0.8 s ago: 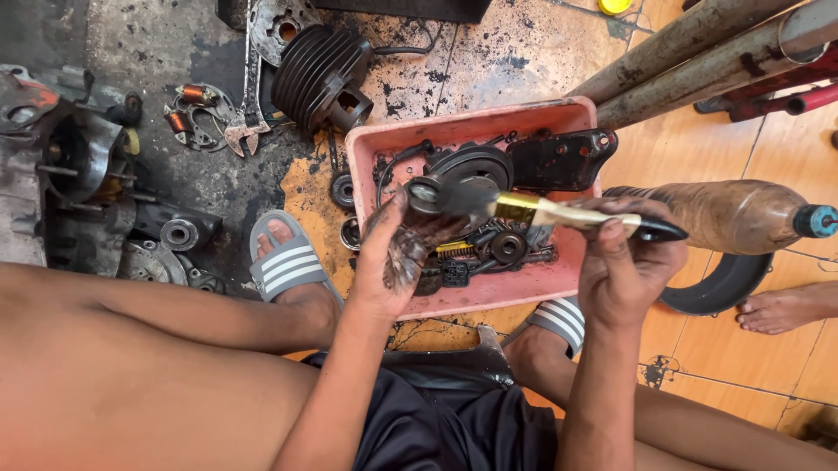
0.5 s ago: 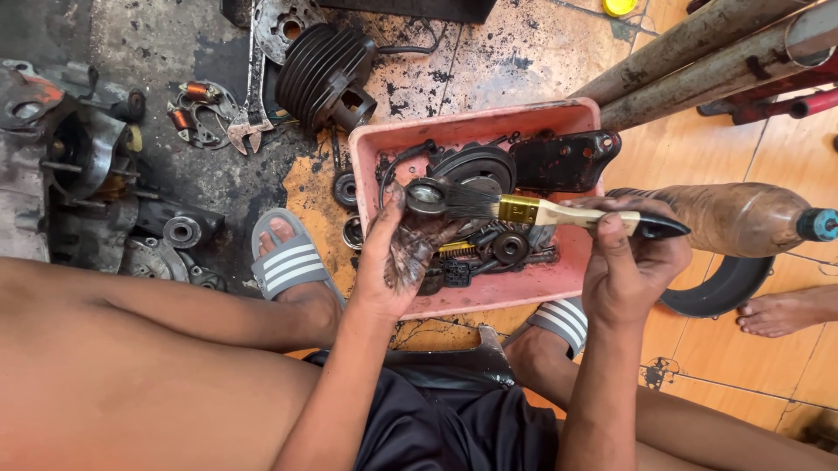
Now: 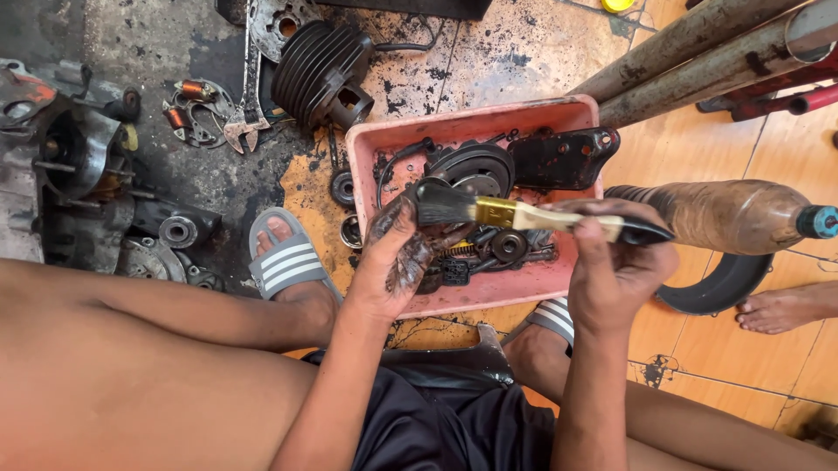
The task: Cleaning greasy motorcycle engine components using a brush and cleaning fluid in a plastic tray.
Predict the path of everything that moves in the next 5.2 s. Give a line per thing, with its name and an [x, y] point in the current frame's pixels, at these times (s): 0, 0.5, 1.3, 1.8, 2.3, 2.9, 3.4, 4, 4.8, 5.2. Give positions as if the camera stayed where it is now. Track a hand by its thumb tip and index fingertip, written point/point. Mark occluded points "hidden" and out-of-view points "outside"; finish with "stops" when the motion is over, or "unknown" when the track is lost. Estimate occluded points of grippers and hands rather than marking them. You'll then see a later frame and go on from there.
paintbrush with black-tipped wooden handle: [540, 217] [572, 212] [556, 237] [549, 223] [521, 257] [525, 235] [530, 276] [541, 287] [520, 239] [525, 246]
small round metal engine part: [424, 201] [428, 201] [443, 213] [448, 222] [434, 228] [420, 217] [429, 227] [435, 234] [418, 216] [418, 227]
left hand: [412, 208]/[440, 183] [410, 214]/[431, 189] [435, 226]/[443, 186] [449, 246]/[448, 198] [441, 242]/[437, 228] [437, 236]/[434, 198] [432, 253]/[437, 195] [429, 258]/[441, 201] [422, 236]/[414, 206] [427, 250]/[424, 195]
right hand: [583, 219]/[592, 213] [618, 218]/[633, 213] [589, 246]/[607, 238] [578, 224]/[594, 222] [529, 265]/[544, 259] [534, 251]/[557, 242] [549, 303]/[560, 288] [559, 311]/[583, 306] [525, 252]/[553, 254] [555, 254]/[581, 251]

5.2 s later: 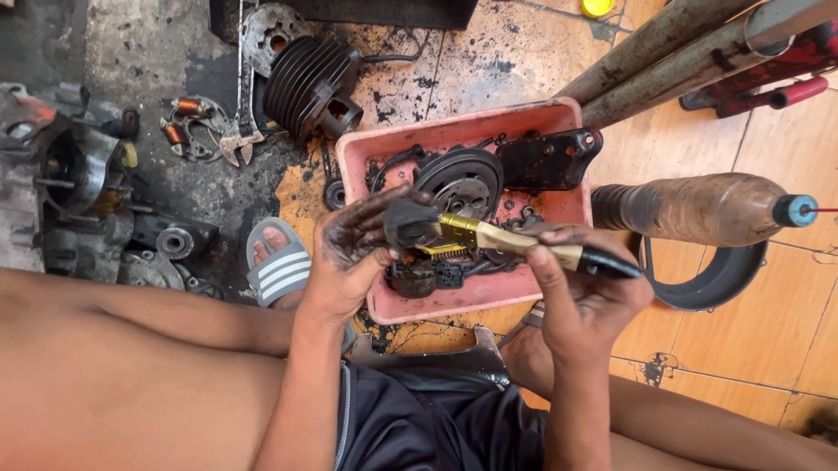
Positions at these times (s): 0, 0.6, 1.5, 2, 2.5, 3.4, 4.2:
paintbrush with black-tipped wooden handle: [505, 241] [501, 251] [509, 260] [569, 239] [532, 237] [541, 233] [531, 227]
small round metal engine part: [402, 225] [399, 227] [407, 227] [402, 212] [400, 205] [398, 199] [403, 216]
left hand: [411, 247]/[407, 194] [403, 249]/[402, 202] [402, 252]/[405, 197] [391, 237]/[402, 180] [395, 223]/[396, 174] [397, 215]/[391, 178] [401, 198]/[400, 206]
right hand: [533, 247]/[559, 244] [511, 264]/[541, 264] [540, 279]/[564, 275] [614, 262]/[637, 261] [570, 254]/[595, 252] [576, 241]/[595, 247] [556, 229]/[577, 232]

